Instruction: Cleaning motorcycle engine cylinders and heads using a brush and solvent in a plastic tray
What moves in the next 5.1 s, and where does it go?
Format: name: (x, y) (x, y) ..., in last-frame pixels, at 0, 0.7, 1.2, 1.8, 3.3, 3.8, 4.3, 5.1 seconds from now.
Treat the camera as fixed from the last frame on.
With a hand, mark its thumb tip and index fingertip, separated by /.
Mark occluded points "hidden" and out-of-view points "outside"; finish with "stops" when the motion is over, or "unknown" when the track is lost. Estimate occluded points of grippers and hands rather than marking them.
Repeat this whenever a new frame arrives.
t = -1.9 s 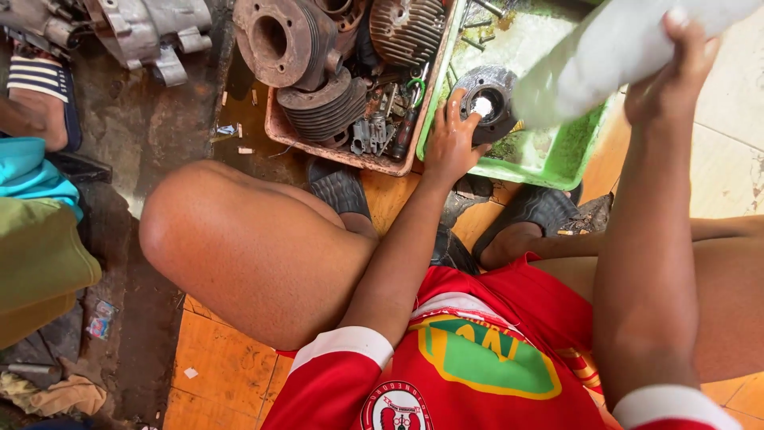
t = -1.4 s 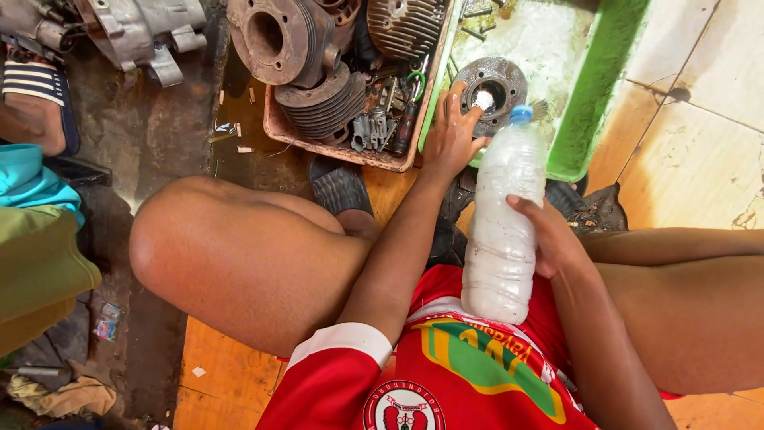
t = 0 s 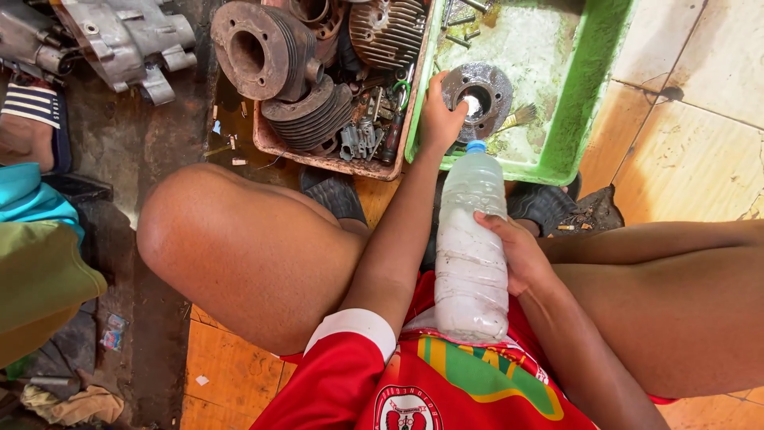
clear plastic bottle with blue cap: (473, 244) (485, 230) (498, 238) (486, 234) (470, 232) (501, 188) (603, 58) (595, 72)
dark finned engine cylinder: (476, 102) (487, 100) (481, 105) (492, 99) (488, 114) (485, 116) (487, 114) (482, 107)
left hand: (463, 105)/(447, 72) (477, 106)/(453, 74) (486, 114)/(481, 75) (468, 114)/(474, 78) (466, 88)/(450, 85) (468, 93)/(457, 86) (485, 113)/(455, 91) (475, 105)/(446, 90)
right hand: (485, 218)/(472, 217) (501, 205)/(482, 206) (515, 206)/(496, 213) (497, 203)/(484, 212) (484, 205)/(476, 210) (502, 170)/(529, 162) (565, 80)/(644, 66) (498, 160)/(513, 160)

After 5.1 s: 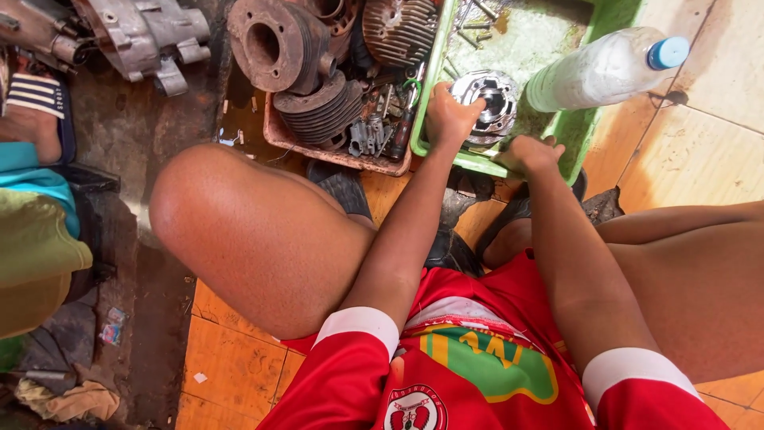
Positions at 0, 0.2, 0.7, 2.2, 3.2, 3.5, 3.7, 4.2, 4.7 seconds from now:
dark finned engine cylinder: (486, 106) (487, 107) (490, 115) (462, 179) (456, 178) (459, 171) (451, 167) (457, 171) (450, 165)
wooden paintbrush with black handle tip: (535, 103) (539, 99) (550, 90) (487, 161) (355, 331) (287, 373) (200, 385) hidden (237, 409)
left hand: (479, 104)/(450, 89) (481, 106)/(451, 91) (488, 112)/(460, 95) (387, 180)/(406, 169) (399, 190)/(418, 178) stops
right hand: (500, 160)/(514, 160) (509, 158)/(520, 159) (542, 85)/(547, 79) (507, 91)/(486, 90) (434, 262)/(434, 255) (430, 239)/(433, 234) (411, 215)/(416, 205) (433, 194)/(439, 182) (399, 231)/(400, 224)

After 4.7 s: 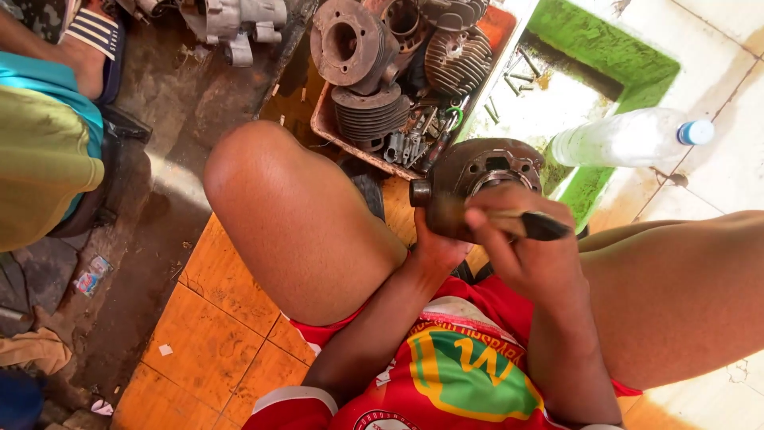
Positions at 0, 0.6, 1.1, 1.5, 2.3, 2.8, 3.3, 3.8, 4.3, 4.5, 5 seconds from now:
wooden paintbrush with black handle tip: (507, 221) (493, 227) (541, 170) (520, 178) (643, 162) (634, 176) (644, 203) (518, 195) (513, 198) (516, 196) (531, 199)
right hand: (471, 214)/(471, 209) (465, 223)/(468, 223) (507, 163)/(505, 164) (486, 171)/(490, 173) (632, 146)/(624, 153) (627, 160)/(620, 163) (654, 184)/(643, 183) (491, 201)/(507, 186) (501, 209)/(506, 190) (491, 206)/(498, 188) (514, 205)/(519, 186)

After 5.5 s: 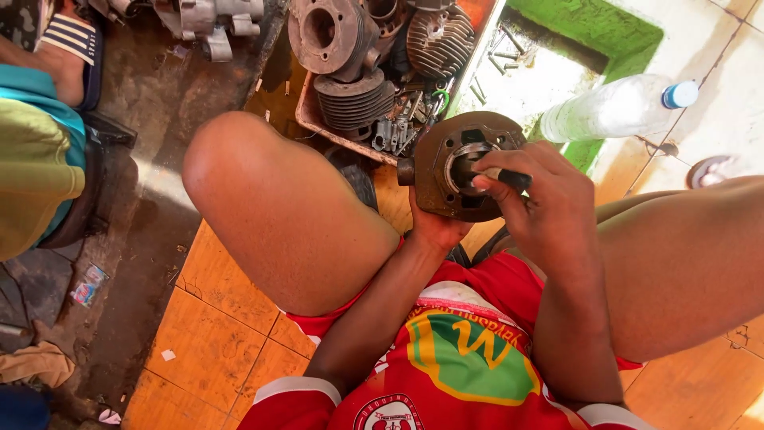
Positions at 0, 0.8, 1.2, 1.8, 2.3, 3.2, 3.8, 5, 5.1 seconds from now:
dark finned engine cylinder: hidden hidden (466, 156) (462, 149) (467, 148) (463, 144) (459, 154) (471, 174) (469, 176)
wooden paintbrush with black handle tip: (495, 176) (586, 226) (563, 245) (540, 245) (507, 264) (575, 231) (614, 192) (604, 187) (596, 183)
right hand: (479, 184)/(482, 165) (583, 200)/(593, 208) (554, 228)/(554, 241) (529, 229)/(529, 238) (493, 245)/(502, 271) (571, 206)/(573, 215) (613, 178)/(624, 175) (599, 163)/(588, 175) (584, 160)/(576, 170)

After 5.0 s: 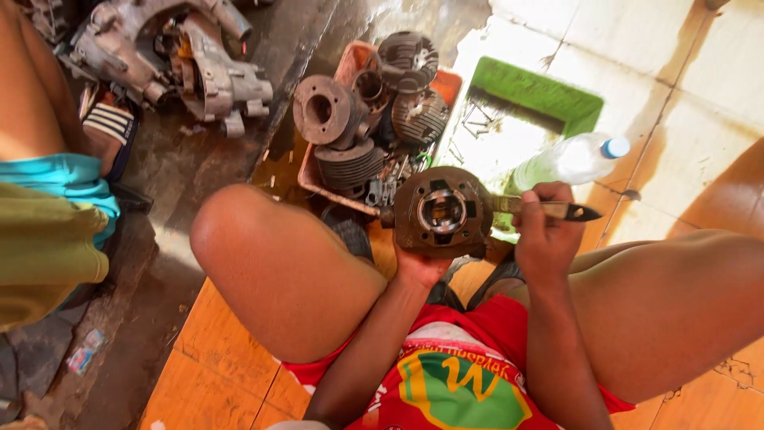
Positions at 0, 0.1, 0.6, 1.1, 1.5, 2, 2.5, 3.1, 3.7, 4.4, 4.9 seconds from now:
dark finned engine cylinder: (442, 213) (440, 214) (440, 214) (442, 210) (442, 211) (441, 211) (442, 214) (444, 209) (438, 202) (441, 200) (444, 196)
wooden paintbrush with black handle tip: (540, 209) (532, 206) (546, 213) (536, 212) (540, 207) (529, 221) (539, 214) (568, 208) (565, 211) (544, 209) (550, 195)
left hand: (374, 201)/(406, 194) (380, 192)/(413, 186) (380, 184)/(414, 177) (376, 187)/(410, 179) (376, 189)/(410, 181) (374, 190)/(408, 181) (372, 192)/(406, 182) (366, 210)/(401, 200) (361, 220)/(395, 209) (367, 215)/(401, 204) (393, 191)/(429, 181)
right hand: (532, 190)/(526, 200) (519, 187)/(516, 196) (536, 197)/(530, 206) (525, 197)/(518, 209) (528, 192)/(524, 199) (518, 202)/(512, 217) (531, 193)/(523, 205) (573, 190)/(567, 199) (564, 199)/(567, 199) (534, 189)/(528, 199) (541, 176)/(535, 203)

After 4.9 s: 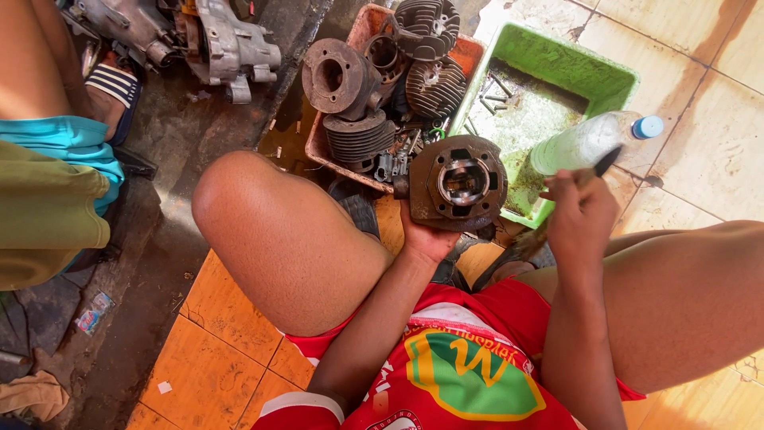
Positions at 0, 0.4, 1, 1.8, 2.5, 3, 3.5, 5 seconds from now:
dark finned engine cylinder: (458, 183) (473, 173) (497, 146) (488, 161) (487, 158) (490, 162) (490, 161) (480, 151)
wooden paintbrush with black handle tip: (575, 189) (525, 159) (554, 143) (528, 159) (520, 155) (530, 146) (531, 148) (504, 145)
left hand: (406, 175)/(444, 166) (416, 166)/(455, 162) (445, 149)/(451, 146) (474, 128)/(456, 154) (472, 145)/(452, 146) (472, 157)/(466, 166) (486, 154)/(455, 147) (355, 35)/(326, 56)
right hand: (567, 169)/(558, 196) (522, 149)/(513, 155) (555, 131)/(546, 134) (529, 151)/(519, 158) (514, 145)/(520, 145) (520, 143)/(517, 140) (520, 143)/(516, 138) (503, 155)/(509, 136)

